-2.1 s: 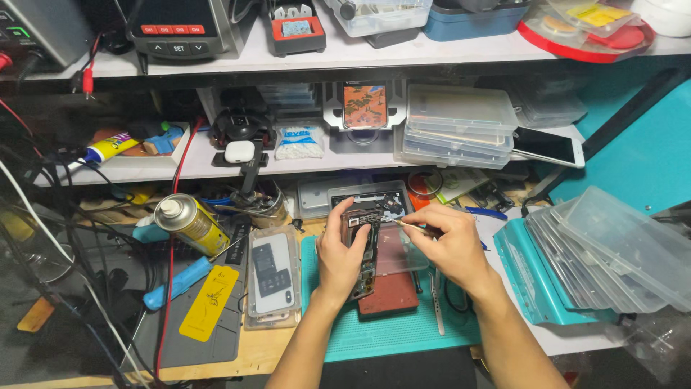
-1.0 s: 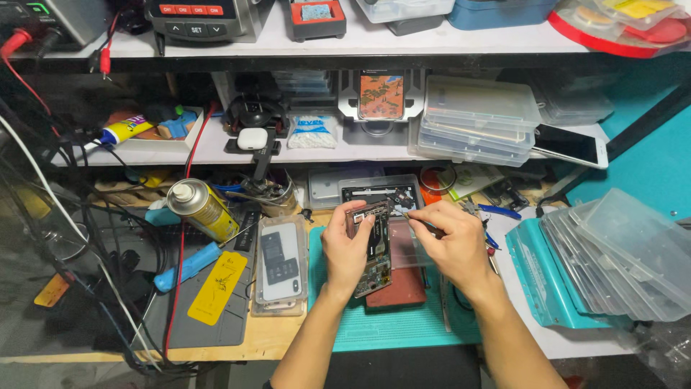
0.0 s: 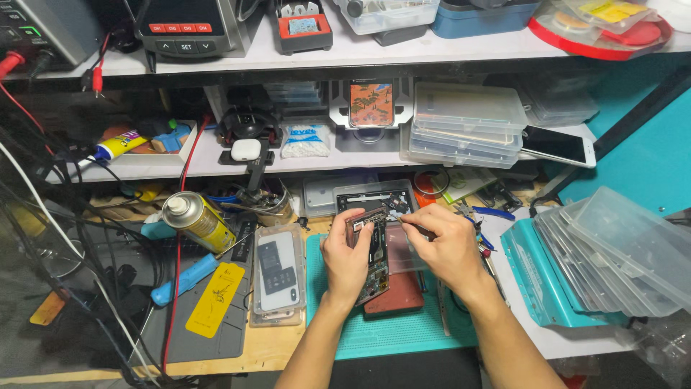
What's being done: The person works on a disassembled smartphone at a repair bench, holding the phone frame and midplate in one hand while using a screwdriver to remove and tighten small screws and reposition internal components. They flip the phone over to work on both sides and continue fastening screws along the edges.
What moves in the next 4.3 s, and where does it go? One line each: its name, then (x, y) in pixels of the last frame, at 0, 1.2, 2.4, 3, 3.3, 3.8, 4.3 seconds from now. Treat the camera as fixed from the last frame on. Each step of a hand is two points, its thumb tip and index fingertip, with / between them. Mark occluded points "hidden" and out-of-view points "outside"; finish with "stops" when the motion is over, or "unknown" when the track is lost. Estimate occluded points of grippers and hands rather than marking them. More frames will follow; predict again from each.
disassembled smartphone frame: (370, 257) (370, 268) (377, 275) stops
left hand: (369, 225)/(361, 213) (384, 227)/(380, 214) (392, 220)/(387, 212) (394, 217)/(389, 211) (389, 215)/(384, 208) stops
right hand: (406, 226)/(404, 215) (404, 240)/(400, 227) (407, 237)/(413, 219) (409, 231)/(414, 209) (406, 222)/(410, 207) (407, 217)/(407, 212) (400, 231)/(403, 212)

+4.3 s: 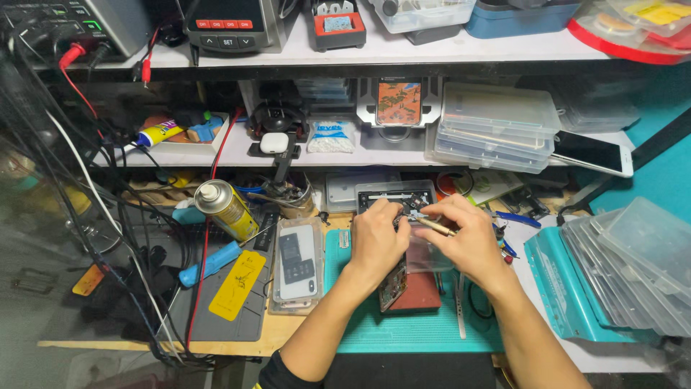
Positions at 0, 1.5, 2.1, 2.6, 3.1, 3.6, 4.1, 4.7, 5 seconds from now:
disassembled smartphone frame: (393, 276) (383, 258) (409, 271) (417, 258) (416, 260) (410, 263) (383, 216) (388, 201) (408, 221)
thin metal hand tool: (434, 225) (448, 227) (442, 221) (463, 210) (465, 213) (463, 217) (458, 217) (458, 215) (474, 190)
left hand: (405, 217)/(401, 209) (394, 225)/(382, 207) (401, 225)/(405, 210) (398, 220)/(412, 201) (405, 222)/(418, 206) (398, 215)/(412, 215) (341, 194)/(351, 183) (350, 214)/(352, 192) (369, 224)/(383, 216)
right hand: (420, 231)/(424, 212) (436, 228)/(440, 217) (436, 226)/(428, 226) (448, 211)/(443, 214) (452, 215)/(445, 217) (447, 221)/(444, 226) (451, 218)/(431, 219) (445, 215)/(437, 213) (460, 192)/(447, 193)

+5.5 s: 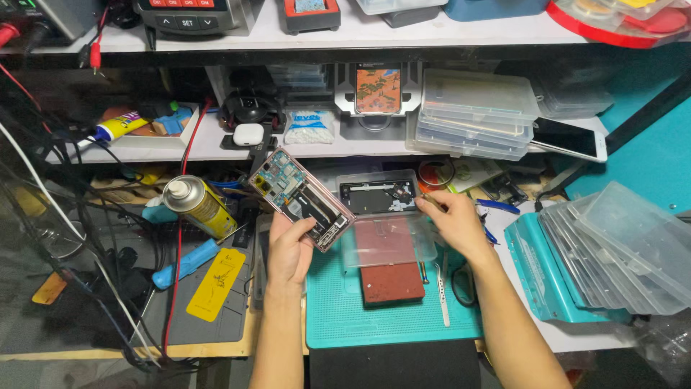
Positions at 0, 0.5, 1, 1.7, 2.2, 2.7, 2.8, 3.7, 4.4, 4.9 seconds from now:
disassembled smartphone frame: (301, 200) (306, 211) (312, 220) (318, 217) (322, 219) (339, 211) stops
thin metal hand tool: (434, 202) (420, 196) (366, 182) (372, 183) (373, 182) (444, 175) (440, 180) (400, 219) stops
white flex cable strip: (371, 188) (371, 188) (371, 188) (371, 188) (364, 190) (395, 185) (391, 189) (359, 220) (358, 211) (358, 207)
left hand: (309, 222)/(299, 189) (308, 218)/(305, 198) (309, 223)/(309, 206) (315, 219)/(315, 202) (318, 216)/(307, 197) (343, 215)/(317, 186) (348, 215)/(322, 185) (346, 208)/(329, 193) stops
right hand: (418, 203)/(424, 207) (409, 199)/(411, 194) (365, 194)/(366, 189) (370, 190)/(373, 185) (372, 192)/(373, 186) (422, 180)/(422, 182) (417, 187)/(418, 189) (378, 228)/(378, 220) (373, 220)/(374, 222) (374, 218)/(373, 221)

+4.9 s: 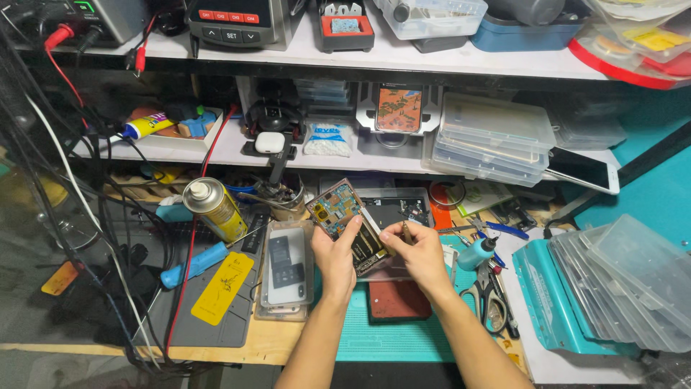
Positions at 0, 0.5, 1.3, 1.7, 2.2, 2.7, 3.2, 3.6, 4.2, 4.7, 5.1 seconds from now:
disassembled smartphone frame: (349, 227) (350, 220) (359, 217) stops
thin metal hand tool: (406, 232) (422, 225) (424, 227) (423, 228) (423, 228) (423, 229) (422, 236) (423, 237) stops
white flex cable strip: (370, 221) (397, 216) (390, 213) stops
left hand: (357, 218)/(345, 207) (355, 217)/(341, 197) (365, 213)/(355, 193) stops
right hand: (383, 234)/(382, 236) (399, 226)/(401, 227) (398, 234)/(403, 230) (397, 235)/(403, 232) (398, 236)/(402, 232) (398, 236)/(402, 233) (396, 237)/(402, 235) (400, 234)/(403, 233) (403, 232)/(409, 234) stops

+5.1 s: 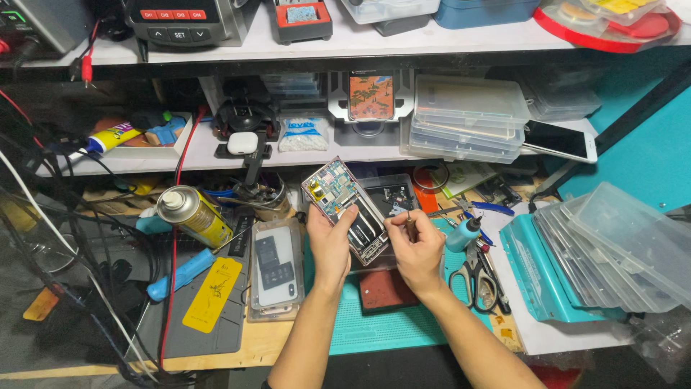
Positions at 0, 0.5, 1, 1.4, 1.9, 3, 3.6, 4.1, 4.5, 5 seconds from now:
disassembled smartphone frame: (348, 211) (350, 213) (352, 211) (352, 209) (352, 205) (355, 208) (353, 208) (376, 218) (386, 222) (389, 222)
thin metal hand tool: (410, 227) (408, 224) (407, 223) (406, 218) (407, 215) (416, 226) (412, 228) (425, 214) (434, 213) (434, 212)
white flex cable strip: (373, 206) (373, 206) (375, 208) (376, 208) (375, 206) (381, 210) (378, 212) (399, 225) (409, 230) (409, 229)
left hand: (354, 207)/(340, 189) (355, 210)/(340, 194) (358, 209)/(345, 192) (357, 205)/(348, 184) (378, 212)/(347, 185) (380, 211)/(354, 189) (376, 214)/(350, 192) (400, 232)/(377, 200) (409, 237)/(390, 203) (408, 235)/(392, 205)
right hand: (389, 221)/(396, 224) (387, 222)/(396, 223) (389, 226)/(398, 223) (388, 227)/(386, 224) (388, 225)/(385, 220) (396, 231)/(398, 236) (395, 232)/(389, 232) (401, 218)/(403, 217) (412, 216)/(411, 214) (409, 218)/(408, 214)

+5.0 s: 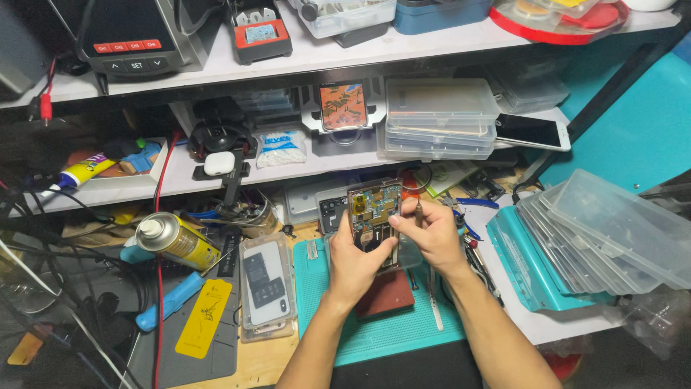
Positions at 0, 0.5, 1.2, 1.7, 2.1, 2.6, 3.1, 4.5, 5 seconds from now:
disassembled smartphone frame: (375, 227) (373, 232) (369, 234) (372, 236) (367, 239) (354, 237) (283, 245) (338, 239) (358, 236)
thin metal hand tool: (419, 213) (422, 213) (415, 214) (414, 212) (410, 217) (406, 213) (405, 197) (401, 195) (399, 208)
white flex cable strip: (395, 232) (396, 240) (393, 245) (396, 246) (389, 249) (375, 241) (304, 237) (358, 241) (381, 247)
small black phone component: hidden hidden hidden hidden hidden hidden (391, 198) (392, 205) (370, 224)
left hand: (395, 239)/(376, 210) (395, 244)/(377, 213) (387, 238)/(373, 214) (389, 242)/(374, 212) (369, 224)/(369, 217) (349, 222)/(348, 213) (268, 234)/(263, 222) (335, 228)/(332, 205) (362, 223)/(363, 219)
right hand: (395, 221)/(394, 216) (394, 223)/(398, 221) (392, 219)/(389, 220) (391, 218)/(390, 217) (387, 223)/(387, 223) (390, 217)/(381, 218) (396, 198)/(397, 196) (390, 210)/(397, 197) (379, 225)/(380, 212)

